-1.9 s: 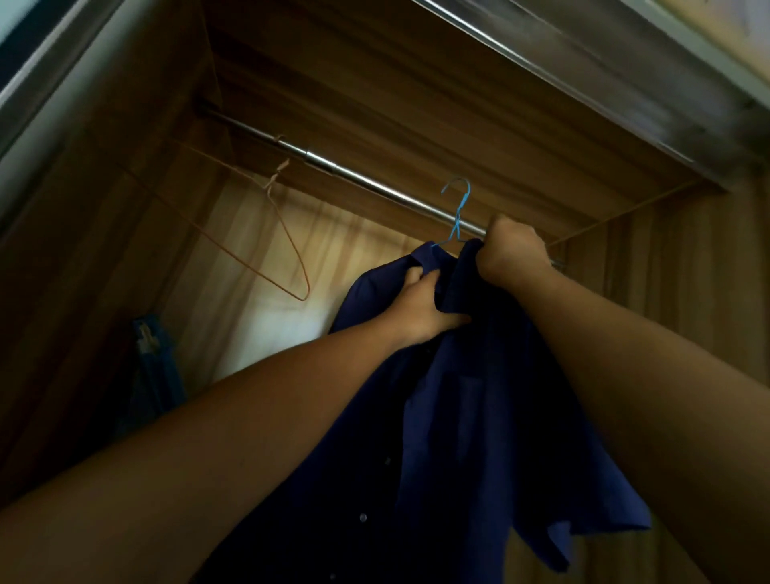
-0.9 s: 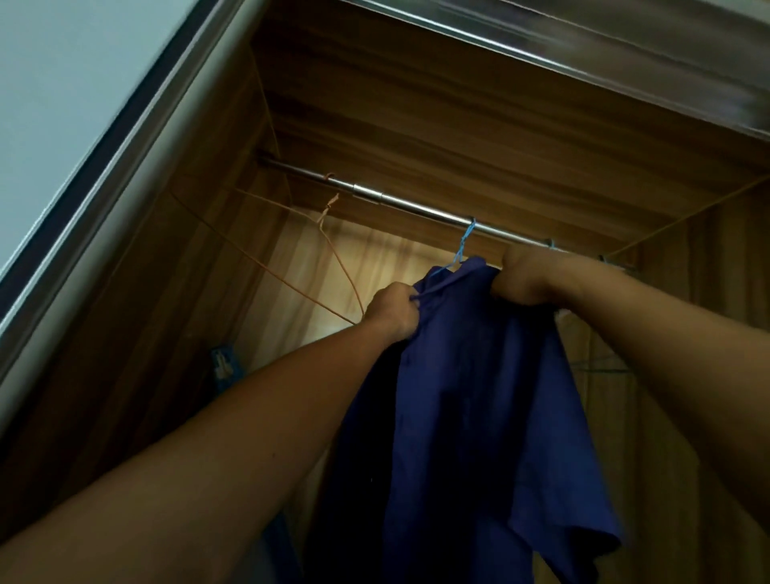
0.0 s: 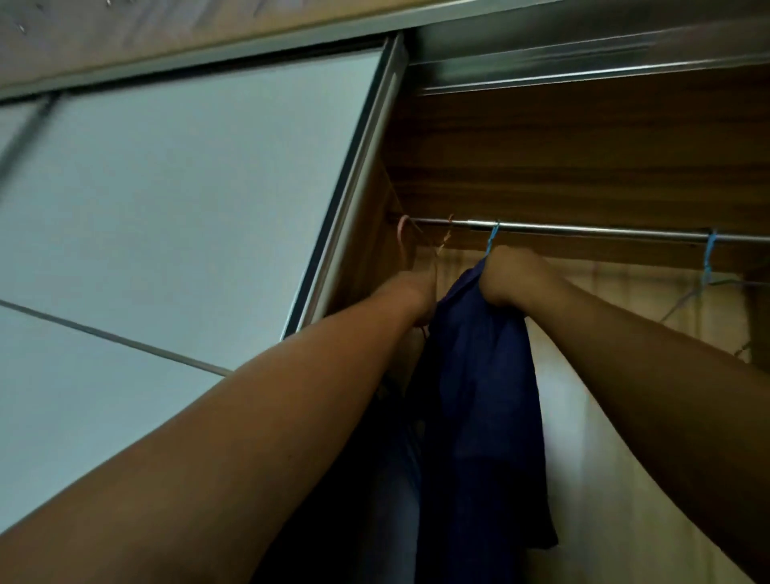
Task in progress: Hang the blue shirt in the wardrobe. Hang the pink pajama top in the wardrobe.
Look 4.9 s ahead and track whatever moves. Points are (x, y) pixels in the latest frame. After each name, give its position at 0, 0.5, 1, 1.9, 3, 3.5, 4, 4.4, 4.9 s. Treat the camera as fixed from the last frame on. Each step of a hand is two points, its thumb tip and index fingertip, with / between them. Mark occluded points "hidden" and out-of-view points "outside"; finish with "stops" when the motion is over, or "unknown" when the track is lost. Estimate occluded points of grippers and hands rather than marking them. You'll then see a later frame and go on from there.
blue short-sleeved shirt: (475, 415) (436, 467) (443, 479) (443, 479) hidden hidden hidden hidden hidden
left hand: (424, 308)/(425, 304) (419, 375)/(413, 371) outside outside unknown
right hand: (493, 282)/(499, 279) (466, 298)/(490, 343) outside unknown

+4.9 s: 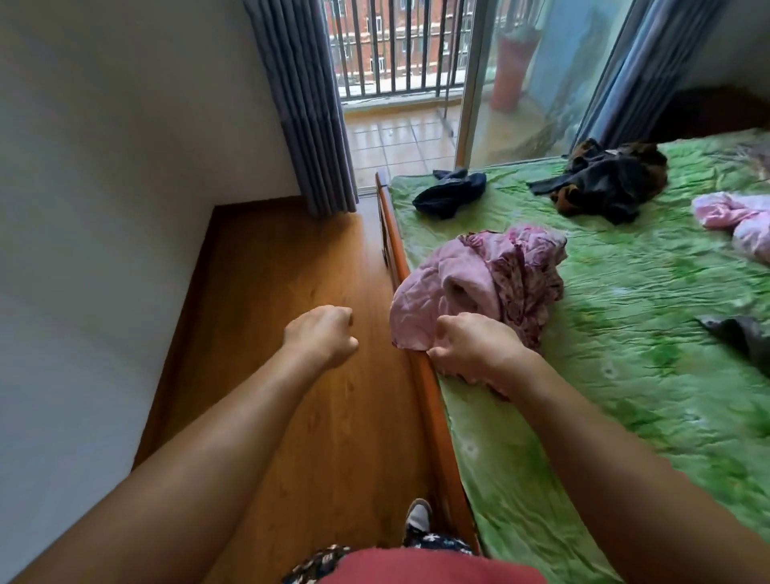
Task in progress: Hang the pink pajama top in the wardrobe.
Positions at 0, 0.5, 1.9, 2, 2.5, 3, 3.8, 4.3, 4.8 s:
pink floral pajama top: (484, 287) (484, 287) (499, 265) (500, 260) (478, 233) (484, 154) (526, 14) outside (642, 15)
left hand: (355, 335)/(350, 319) (442, 257)/(444, 252) (506, 251)/(515, 246) (506, 246)/(512, 240) (506, 201)/(536, 182) (586, 50)/(610, 33) outside outside outside
right hand: (430, 346)/(444, 345) (491, 284)/(505, 286) (520, 284)/(530, 287) (521, 275)/(532, 279) (526, 248)/(550, 245) (601, 167)/(630, 100) (581, 46)/(615, 21) outside unknown

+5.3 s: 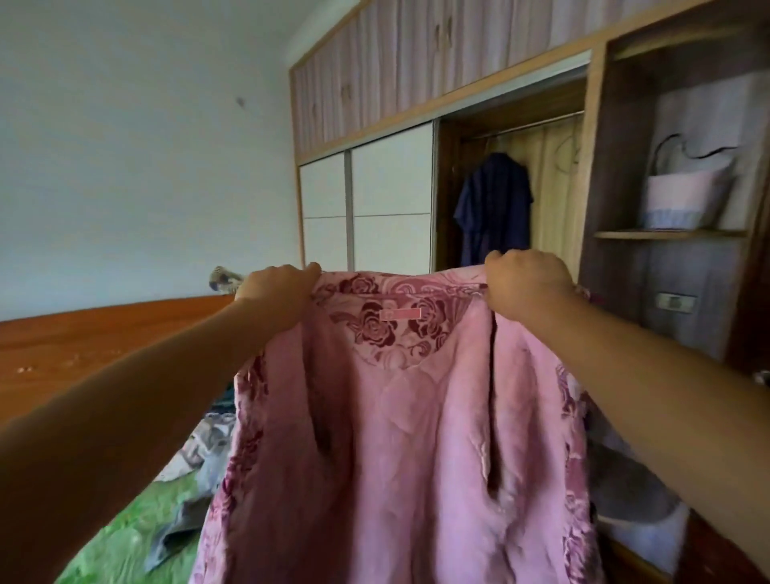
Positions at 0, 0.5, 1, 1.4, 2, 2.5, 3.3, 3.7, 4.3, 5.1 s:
pink floral pajama top: (409, 427) (577, 404) (571, 356) (537, 335) (507, 315) (500, 286) (517, 262) (512, 294) (511, 315) hidden
left hand: (305, 288)/(309, 277) (467, 290)/(468, 288) (501, 282)/(498, 281) (492, 272)/(490, 270) (464, 255)/(463, 254) (480, 234)/(479, 234) (511, 215)/(510, 214) (508, 267)/(511, 260) (515, 290)/(514, 288) (522, 201)/(525, 196)
right hand: (494, 286)/(500, 269) (632, 296)/(637, 287) (614, 277)/(618, 270) (567, 263)/(568, 258) (529, 241)/(527, 235) (530, 225)/(529, 218) (575, 220)/(582, 207) (564, 268)/(572, 265) (540, 304)/(556, 313) (540, 165)/(560, 168)

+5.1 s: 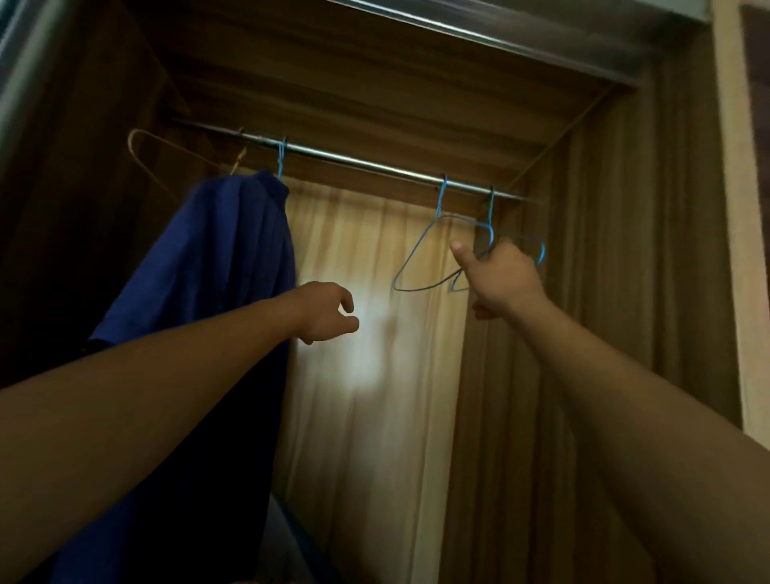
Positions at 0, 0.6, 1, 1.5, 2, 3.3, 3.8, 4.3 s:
blue wire hanger: (440, 250) (433, 227) (395, 343) (307, 485) outside (344, 574) (351, 573) (374, 502)
left hand: (357, 321)/(350, 309) (339, 298)/(338, 289) (378, 326)/(353, 322) (324, 422)/(313, 433) (327, 523)/(318, 528) (367, 522)/(352, 536) (248, 543)/(238, 551) (312, 449)/(303, 454)
right hand: (455, 238)/(483, 264) (504, 190)/(500, 202) (511, 242)/(504, 253) (431, 492)/(432, 519) outside outside/(388, 542) (392, 571)/(396, 521) (435, 492)/(425, 455)

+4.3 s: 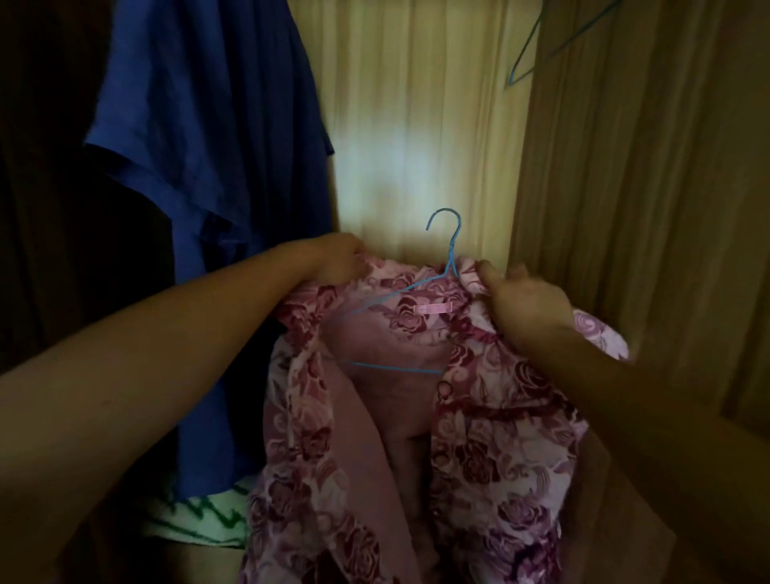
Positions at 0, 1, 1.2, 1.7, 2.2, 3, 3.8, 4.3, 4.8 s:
pink floral pajama top: (421, 415) (427, 414) (426, 419) (423, 402) (420, 358) (423, 262) (453, 153) (458, 120) (412, 149)
blue wire hanger: (433, 311) (423, 297) (419, 305) (420, 268) (430, 217) (402, 116) outside outside outside
left hand: (367, 268)/(360, 274) (303, 324)/(294, 322) (309, 309)/(305, 291) (380, 276)/(371, 280) (398, 252)/(368, 237) (388, 151)/(364, 147) (368, 44)/(353, 8) outside (350, 36)/(330, 17)
right hand: (494, 295)/(482, 264) (489, 281)/(480, 251) (486, 288)/(472, 261) (465, 271)/(473, 246) (449, 241)/(467, 222) (476, 139)/(489, 122) outside outside outside

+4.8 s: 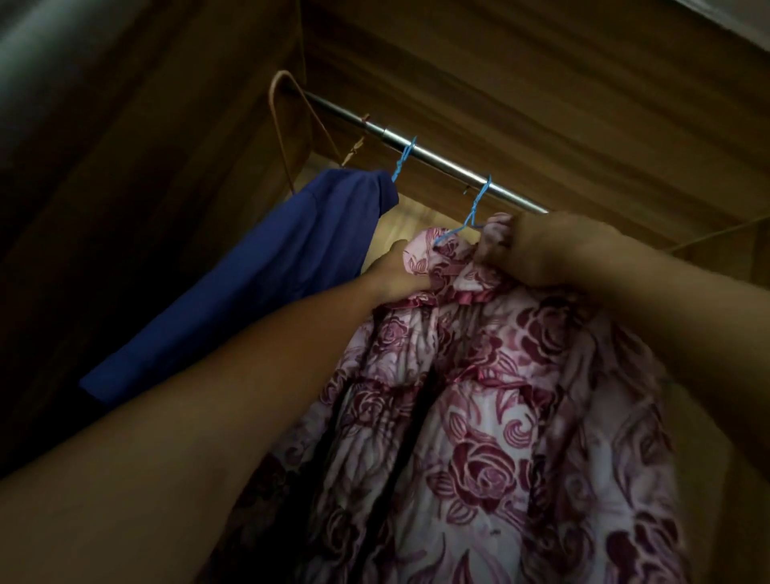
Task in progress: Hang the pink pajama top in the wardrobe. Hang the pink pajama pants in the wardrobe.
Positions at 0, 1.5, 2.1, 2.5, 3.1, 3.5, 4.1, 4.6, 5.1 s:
pink floral pajama top: (469, 415) (439, 547) outside outside outside hidden hidden hidden hidden
blue wire hanger: (467, 224) (518, 181) hidden hidden hidden hidden hidden hidden hidden
left hand: (433, 281)/(415, 256) (416, 378)/(380, 374) outside outside unknown
right hand: (480, 241)/(494, 250) (495, 485)/(518, 385) outside unknown

